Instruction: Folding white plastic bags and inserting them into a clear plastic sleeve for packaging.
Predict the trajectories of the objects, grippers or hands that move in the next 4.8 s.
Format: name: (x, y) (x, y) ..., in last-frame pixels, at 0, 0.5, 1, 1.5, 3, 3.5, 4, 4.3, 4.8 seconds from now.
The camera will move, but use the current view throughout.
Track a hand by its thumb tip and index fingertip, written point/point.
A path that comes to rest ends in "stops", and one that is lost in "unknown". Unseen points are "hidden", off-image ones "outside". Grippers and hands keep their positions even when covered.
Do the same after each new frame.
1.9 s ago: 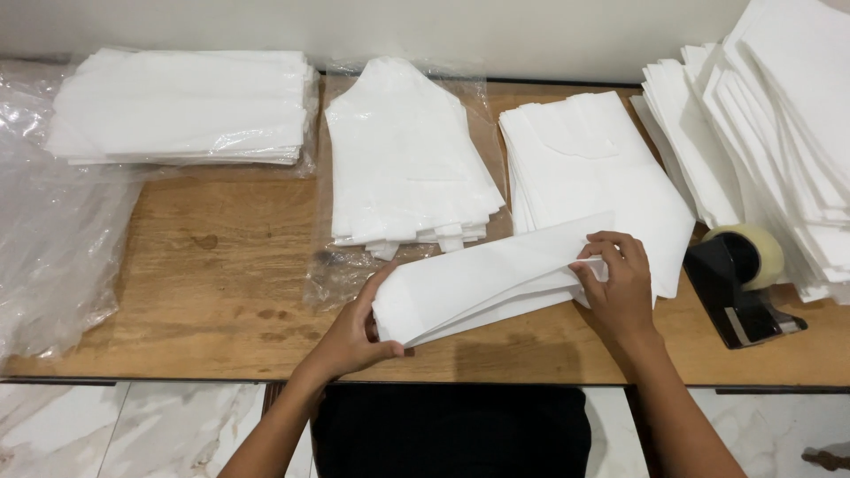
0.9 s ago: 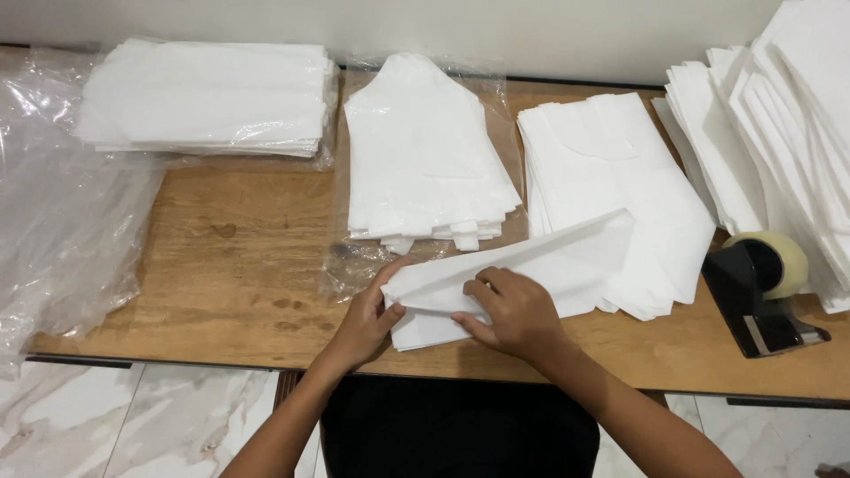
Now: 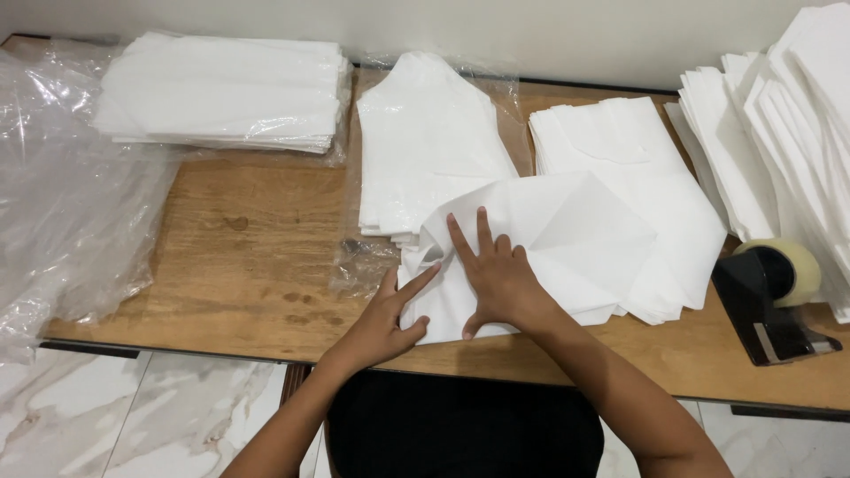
bunch of white plastic bags: (521, 258) (520, 258) (516, 261) (514, 265) (515, 264) (518, 263) (516, 260) (516, 263) (510, 288)
left hand: (426, 321)/(439, 270) (428, 326)/(404, 266) (427, 303)/(424, 239) (426, 305)/(416, 243) (423, 308)/(416, 248) (423, 305)/(417, 248) (421, 301)/(417, 247) (419, 296)/(391, 239) (410, 278)/(416, 266)
right hand: (465, 344)/(447, 221) (435, 288)/(416, 260) (436, 309)/(427, 260) (489, 294)/(492, 242) (599, 216)/(623, 191) (507, 291)/(507, 245) (661, 227)/(643, 198) (644, 258)/(616, 243) (590, 228)/(615, 212)

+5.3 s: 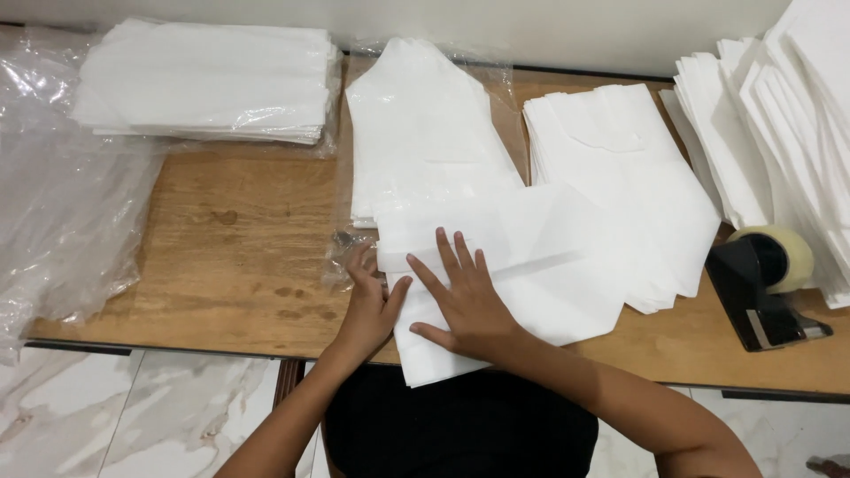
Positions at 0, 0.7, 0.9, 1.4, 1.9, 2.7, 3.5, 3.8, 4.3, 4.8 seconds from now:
left hand: (408, 279)/(379, 244) (424, 299)/(398, 242) (426, 300)/(397, 242) (427, 300)/(399, 241) (425, 299)/(398, 240) (422, 298)/(399, 242) (385, 273)/(421, 258) (411, 322)/(419, 254) (428, 338)/(414, 250) (411, 277)/(409, 247)
right hand: (413, 327)/(407, 257) (562, 236)/(571, 201) (567, 228)/(594, 188) (471, 305)/(476, 244) (611, 213)/(635, 181) (599, 256)/(611, 220) (573, 270)/(566, 275) (555, 236)/(560, 224) (553, 228)/(556, 220) (543, 206)/(550, 192)

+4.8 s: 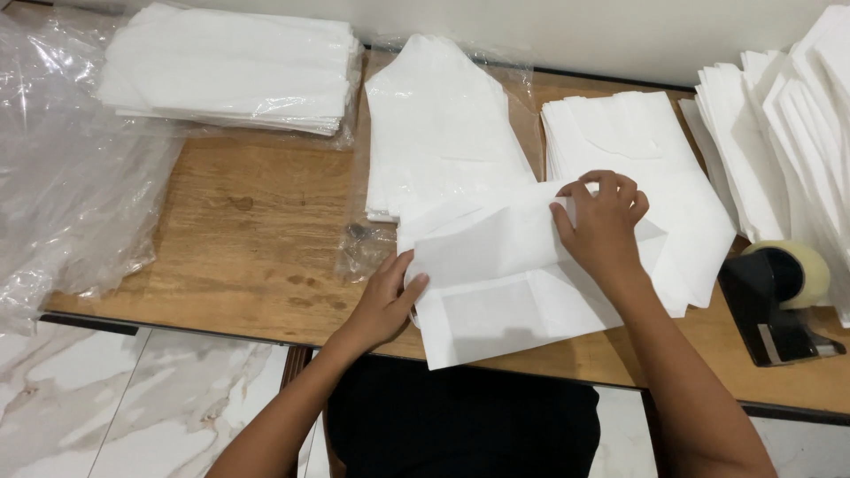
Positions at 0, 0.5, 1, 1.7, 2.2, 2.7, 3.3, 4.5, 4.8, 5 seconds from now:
bunch of white plastic bags: (518, 272) (517, 268) (513, 264) (515, 264) (516, 265) (515, 266) (518, 263) (519, 249) stops
left hand: (427, 273)/(425, 243) (425, 279)/(440, 260) (440, 303)/(435, 255) (442, 300)/(433, 254) (444, 300)/(438, 253) (442, 301)/(436, 254) (446, 310)/(440, 252) (415, 270)/(410, 231) (425, 277)/(407, 229) (431, 278)/(405, 228)
right hand: (560, 210)/(568, 197) (456, 282)/(450, 243) (490, 282)/(496, 229) (469, 297)/(465, 241) (468, 300)/(463, 248) (489, 286)/(486, 239) (660, 241)/(631, 194) (619, 233)/(631, 230) stops

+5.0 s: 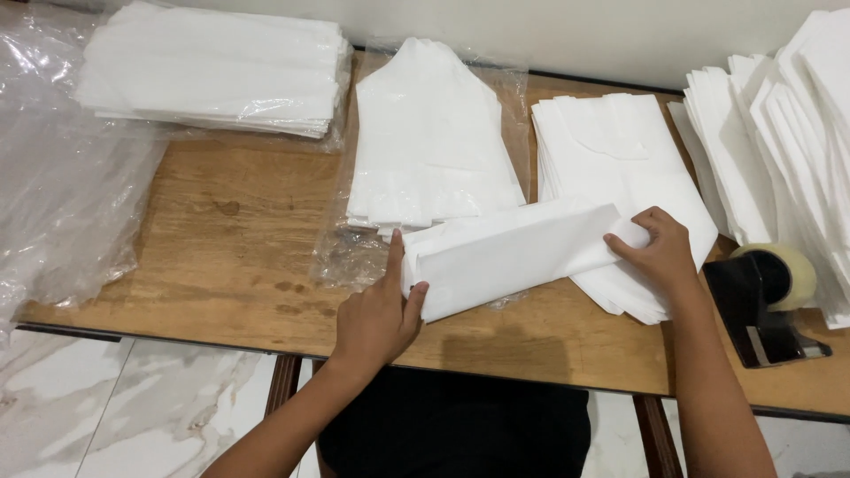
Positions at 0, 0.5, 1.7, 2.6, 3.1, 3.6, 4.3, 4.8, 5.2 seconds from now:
bunch of white plastic bags: (515, 256) (503, 246) (504, 251) (508, 245) (496, 228) (496, 212) (434, 258) (536, 153) (537, 326)
left hand: (422, 285)/(395, 234) (407, 271)/(418, 247) (434, 294)/(431, 272) (435, 288)/(437, 270) (507, 338)/(523, 333) (479, 249)/(449, 222) (302, 124)/(312, 124) (413, 293)/(429, 331) (439, 301)/(446, 280)
right hand: (607, 236)/(625, 232) (588, 227)/(603, 204) (573, 213)/(604, 174) (617, 209)/(655, 185) (515, 254)/(507, 214) (500, 268)/(513, 214) (534, 286)/(510, 232) (610, 78)/(605, 95) (445, 220)/(434, 225)

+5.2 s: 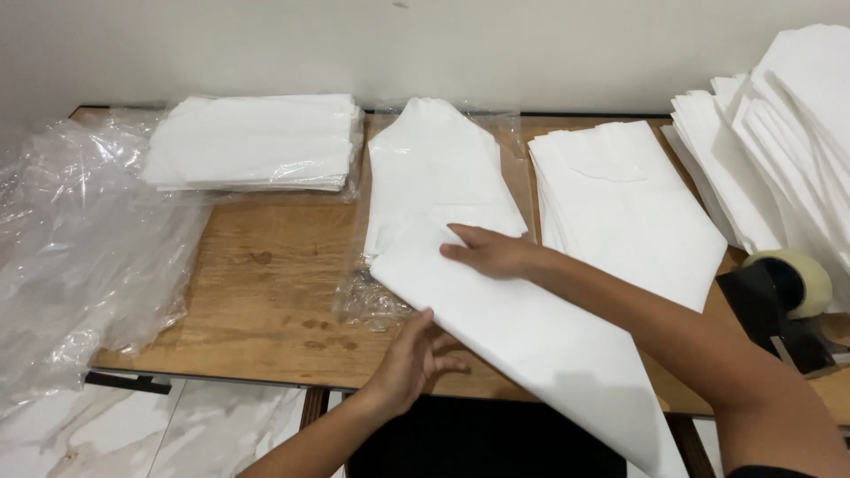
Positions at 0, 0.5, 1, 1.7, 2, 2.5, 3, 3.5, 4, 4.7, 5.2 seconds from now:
bunch of white plastic bags: (538, 339) (581, 366) (550, 397) (530, 385) (509, 368) (517, 357) (484, 342) (469, 327) (460, 314) (454, 282) (449, 250)
left hand: (441, 318)/(450, 301) (420, 344)/(427, 324) (403, 284)/(403, 278) (399, 235)/(393, 234) (430, 274)/(429, 269) (498, 319)/(436, 263) (407, 275)/(404, 275) (420, 304)/(418, 300) (410, 303)/(408, 298) (414, 309)/(411, 299) (408, 302)/(399, 282)
right hand: (442, 246)/(435, 252) (505, 301)/(488, 290) (493, 351)/(481, 349) (460, 312)/(466, 329) (454, 265)/(437, 281) (447, 251)/(441, 252) (484, 249)/(502, 254) (498, 254)/(513, 236) (494, 260)/(500, 228) (455, 290)/(465, 237) (447, 330)/(444, 267)

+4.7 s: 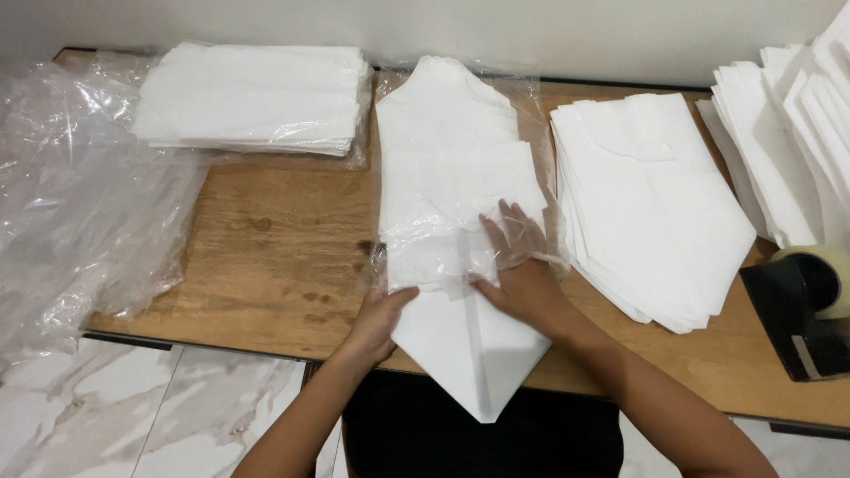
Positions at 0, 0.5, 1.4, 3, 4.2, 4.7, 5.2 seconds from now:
bunch of white plastic bags: (465, 266) (461, 231) (454, 195) (451, 156) stops
left hand: (420, 291)/(418, 280) (415, 283)/(406, 261) (416, 280)/(406, 253) (456, 285)/(428, 255) (433, 290)/(431, 286) (449, 279)/(435, 237) (439, 283)/(428, 233)
right hand: (466, 275)/(480, 218) (455, 316)/(455, 249) (476, 331)/(449, 300) (463, 241)/(487, 194) (471, 254)/(503, 203) (458, 274)/(494, 215) (458, 281)/(491, 226)

